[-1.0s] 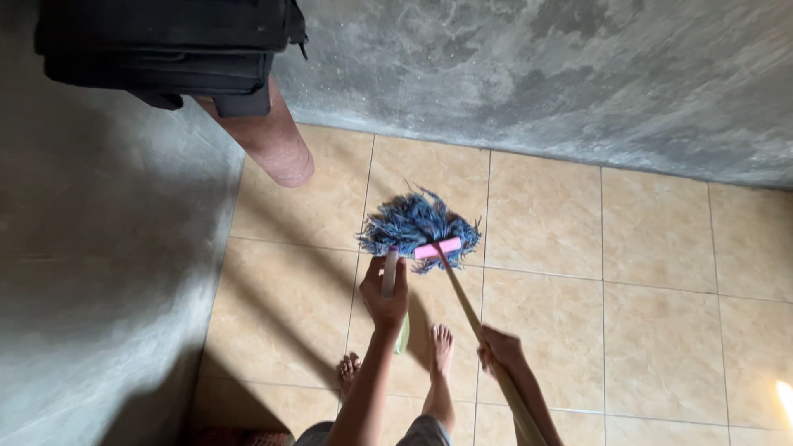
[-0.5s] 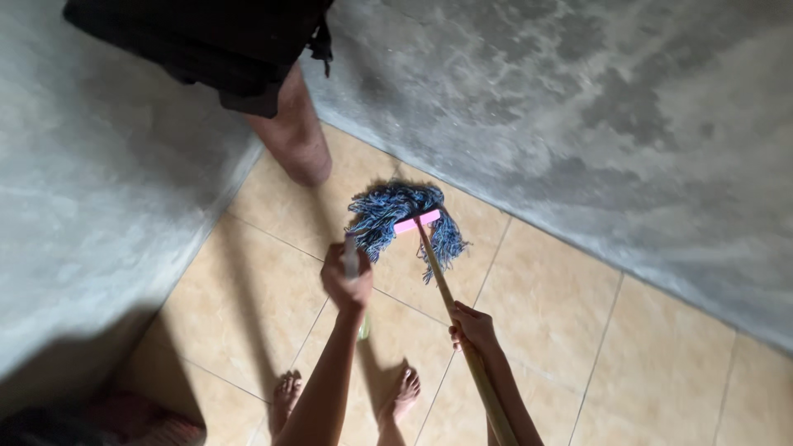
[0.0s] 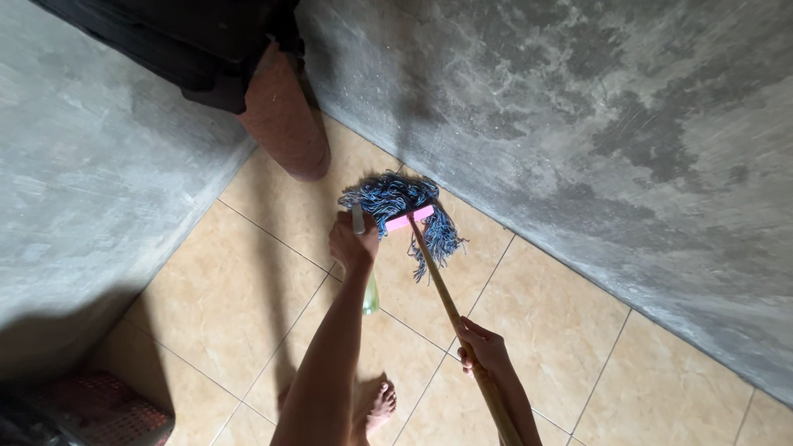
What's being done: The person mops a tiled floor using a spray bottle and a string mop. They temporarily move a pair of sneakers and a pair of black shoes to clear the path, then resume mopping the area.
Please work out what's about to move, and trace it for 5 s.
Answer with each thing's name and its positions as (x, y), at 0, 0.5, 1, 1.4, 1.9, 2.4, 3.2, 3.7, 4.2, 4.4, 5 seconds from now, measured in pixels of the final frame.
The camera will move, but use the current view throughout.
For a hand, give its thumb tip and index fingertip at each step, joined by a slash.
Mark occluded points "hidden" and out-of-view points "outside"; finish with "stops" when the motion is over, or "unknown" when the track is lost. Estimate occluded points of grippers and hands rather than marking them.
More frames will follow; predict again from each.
blue string mop with pink clamp and wooden handle: (410, 219) (390, 205) (390, 184) (336, 117) (354, 155) (347, 143) (285, 123) (275, 128) (277, 106) (308, 137) (371, 179)
yellow-green spray bottle with purple nozzle: (364, 256) (335, 241) (330, 239) (329, 233) (331, 255) (305, 264) (298, 259) (296, 269) (292, 261) (303, 264) (339, 264)
left hand: (363, 214)/(357, 223) (333, 198)/(325, 209) (336, 205)/(325, 211) (323, 197)/(314, 204) (324, 222)/(316, 230) (299, 228)/(294, 235) (292, 229)/(286, 235) (284, 235)/(284, 240) (288, 232)/(284, 237) (302, 232)/(295, 236) (333, 228)/(329, 235)
right hand: (461, 328)/(460, 319) (432, 309)/(429, 310) (442, 310)/(441, 315) (451, 285)/(453, 263) (456, 267)/(457, 255) (459, 265)/(459, 254) (396, 202)/(398, 201) (352, 178)/(353, 181) (392, 192)/(393, 188) (431, 233)/(431, 227) (520, 354)/(516, 342)

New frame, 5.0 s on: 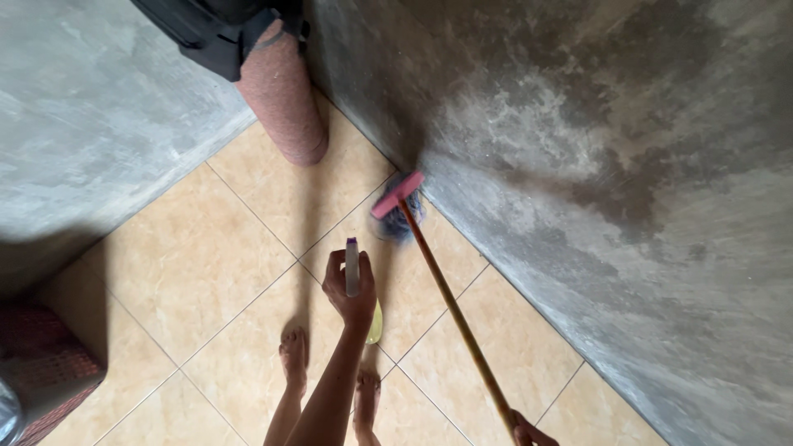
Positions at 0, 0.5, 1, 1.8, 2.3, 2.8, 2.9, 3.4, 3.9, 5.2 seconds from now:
blue string mop with pink clamp and wooden handle: (399, 197) (380, 192) (383, 176) (406, 129) (377, 199) (386, 188) (389, 187) (410, 180) (423, 143) (431, 132)
yellow-green spray bottle with purple nozzle: (359, 291) (334, 294) (317, 291) (294, 265) (261, 254) (294, 183) (309, 177) (375, 132) (422, 83) (413, 82)
left hand: (361, 253)/(355, 259) (334, 257)/(326, 260) (326, 256)/(318, 258) (310, 229)/(302, 228) (274, 216)/(269, 217) (315, 161)/(306, 147) (334, 160)/(325, 145) (399, 132)/(399, 115) (452, 79)/(453, 66) (445, 87)/(447, 75)
right hand: (509, 410)/(507, 396) (420, 332)/(425, 317) (413, 316)/(418, 303) (380, 342)/(367, 346) (399, 324)/(394, 305) (432, 249)/(432, 249) (441, 225)/(440, 231) (471, 175)/(469, 177) (493, 106)/(491, 112) (510, 93)/(513, 108)

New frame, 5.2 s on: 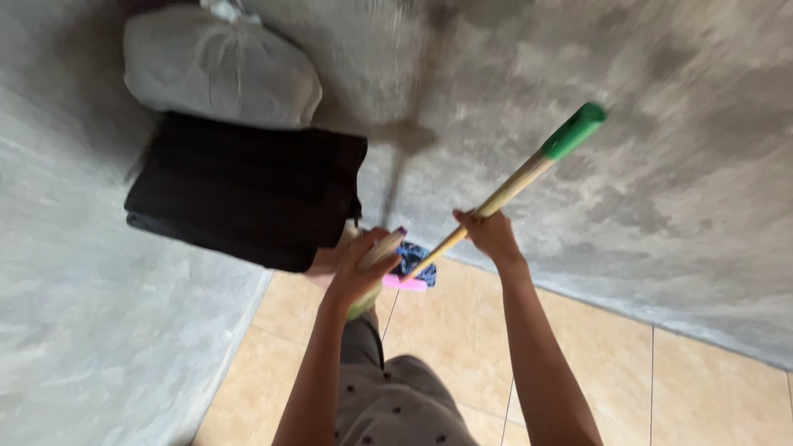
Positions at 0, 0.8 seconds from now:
blue string mop with pink clamp and wooden handle: (406, 279) (431, 328)
yellow-green spray bottle with purple nozzle: (372, 269) (355, 342)
left hand: (402, 258)/(397, 243) (374, 326)/(368, 309)
right hand: (455, 210)/(464, 216) (507, 412)/(509, 396)

